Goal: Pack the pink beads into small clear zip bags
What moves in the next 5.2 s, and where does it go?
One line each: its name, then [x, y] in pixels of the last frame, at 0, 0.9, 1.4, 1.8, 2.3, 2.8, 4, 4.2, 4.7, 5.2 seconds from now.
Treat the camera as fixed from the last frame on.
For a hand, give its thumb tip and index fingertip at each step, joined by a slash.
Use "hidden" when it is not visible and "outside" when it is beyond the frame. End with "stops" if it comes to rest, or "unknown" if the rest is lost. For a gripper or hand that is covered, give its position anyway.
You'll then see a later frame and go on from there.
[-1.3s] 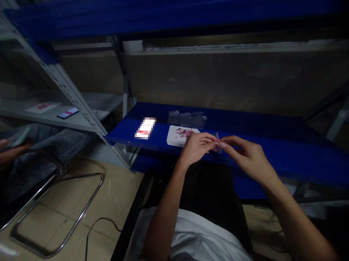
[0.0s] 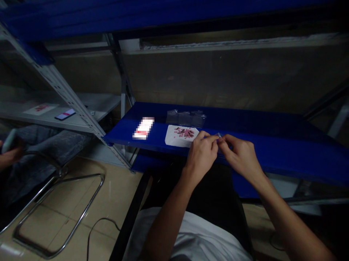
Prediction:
small clear zip bag: [219, 138] [212, 140] [212, 142] [204, 127] [182, 120] [180, 120] [184, 121] [186, 117] [188, 128] [185, 116]
left hand: [215, 141]/[221, 139] [206, 137]/[214, 135] [206, 139]/[212, 138] [180, 127]/[184, 124] [173, 126]/[176, 122] [175, 128]/[177, 128] [177, 127]/[180, 125] [180, 125]/[178, 121] [186, 125]/[187, 123] [181, 120]/[180, 112]
right hand: [220, 141]/[220, 149] [215, 143]/[213, 140] [216, 145]/[216, 144] [208, 126]/[212, 127] [186, 118]/[184, 121] [184, 119]/[181, 121] [185, 122]/[186, 121] [188, 119]/[189, 118] [195, 128]/[195, 124] [189, 119]/[190, 115]

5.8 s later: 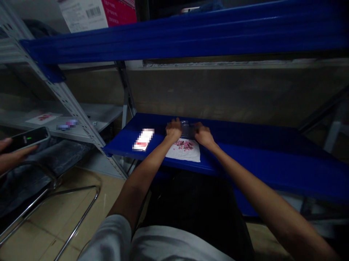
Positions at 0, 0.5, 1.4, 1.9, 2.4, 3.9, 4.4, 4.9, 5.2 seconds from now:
small clear zip bag: [187, 129] [184, 129] [184, 129] [184, 129] [184, 129] [184, 128] [196, 134] [187, 145] [186, 145]
left hand: [181, 126]/[179, 121] [166, 138]/[167, 139] [166, 141]/[168, 141] [167, 141]/[169, 142] [167, 139]/[168, 138] [176, 129]/[177, 128] [193, 137]/[192, 132] [181, 148]/[179, 140] [184, 147]/[181, 137]
right hand: [196, 130]/[194, 126] [272, 152]/[270, 147] [322, 188]/[329, 177] unknown

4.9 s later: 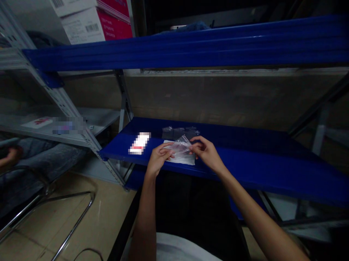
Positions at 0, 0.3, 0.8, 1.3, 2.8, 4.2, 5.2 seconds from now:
small clear zip bag: [181, 148] [179, 149] [182, 152] [180, 153] [180, 155] [177, 154] [174, 158]
left hand: [175, 151]/[174, 144] [178, 151]/[176, 140] [187, 156]/[182, 141] [186, 156]/[181, 145] [188, 161]/[187, 148] [182, 161]/[179, 149] [182, 158]/[178, 149]
right hand: [188, 147]/[191, 142] [188, 148]/[190, 146] [185, 151]/[188, 154] [187, 155]/[186, 151] [184, 154]/[182, 157] [184, 148]/[182, 149] [182, 148]/[183, 149]

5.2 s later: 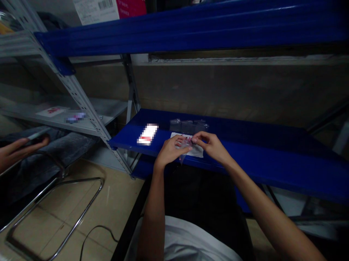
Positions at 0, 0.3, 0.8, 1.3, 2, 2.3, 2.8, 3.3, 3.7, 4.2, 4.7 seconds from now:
left hand: [192, 150]/[187, 141] [193, 150]/[189, 141] [190, 149]/[185, 141] [192, 149]/[187, 141] [192, 150]/[188, 139] [190, 147]/[185, 137] [188, 146]/[183, 137] [187, 145]/[182, 136] [187, 145]/[182, 136] [186, 147]/[182, 138] [190, 151]/[188, 140]
right hand: [192, 140]/[192, 141] [191, 140]/[189, 143] [193, 146]/[190, 146] [195, 141]/[195, 143] [195, 136]/[197, 141] [193, 141]/[192, 143] [193, 145]/[190, 144] [191, 145]/[188, 144] [189, 146]/[187, 147] [190, 144]/[189, 145] [191, 138]/[189, 140]

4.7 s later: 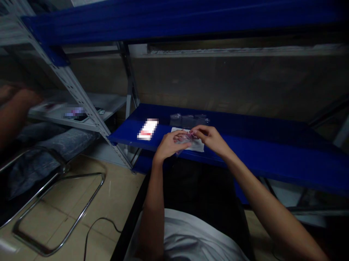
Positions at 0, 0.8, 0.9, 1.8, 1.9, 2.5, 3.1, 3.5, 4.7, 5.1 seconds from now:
small clear zip bag: [183, 143] [181, 141] [180, 142] [186, 144] [189, 147] [206, 143] [212, 143] [214, 146] [223, 138] [226, 137]
left hand: [191, 146]/[188, 134] [187, 143]/[184, 133] [188, 143]/[184, 133] [195, 143]/[190, 134] [195, 140]/[192, 134] [203, 139]/[200, 139] [204, 137]/[205, 139] [207, 141]/[206, 142] [208, 146]/[212, 143] [213, 141]/[215, 134]
right hand: [192, 132]/[189, 135] [191, 139]/[189, 141] [195, 137]/[192, 139] [188, 149]/[188, 145] [191, 146]/[193, 147] [210, 142]/[210, 141] [210, 138]/[208, 141] [208, 143]/[208, 146] [215, 146]/[217, 143] [224, 143]/[227, 135]

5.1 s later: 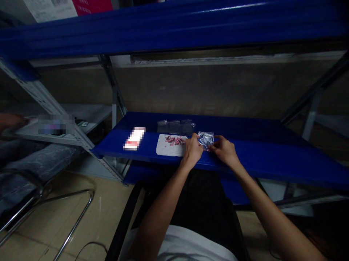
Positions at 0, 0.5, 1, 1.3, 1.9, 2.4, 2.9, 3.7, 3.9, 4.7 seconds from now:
small clear zip bag: [206, 141] [204, 148] [203, 151] [203, 151] [203, 151] [203, 151] [203, 151] hidden hidden hidden
small clear zip bag: hidden hidden [190, 127] [189, 128] [189, 125] [190, 145] [189, 146] [192, 146] [192, 146] [190, 147]
left hand: [199, 145]/[200, 137] [200, 150]/[202, 148] [190, 136]/[190, 136] [182, 130]/[183, 128] [182, 123]/[183, 123] [192, 142]/[193, 137] [187, 151]/[184, 142] [199, 151]/[191, 134] stops
right hand: [209, 145]/[211, 138] [209, 149]/[206, 146] [198, 129]/[197, 128] [191, 127]/[193, 128] [193, 126]/[193, 126] [192, 141]/[193, 128] [195, 142]/[200, 141] [193, 143]/[198, 144] [193, 143]/[198, 143] [191, 147]/[192, 151]

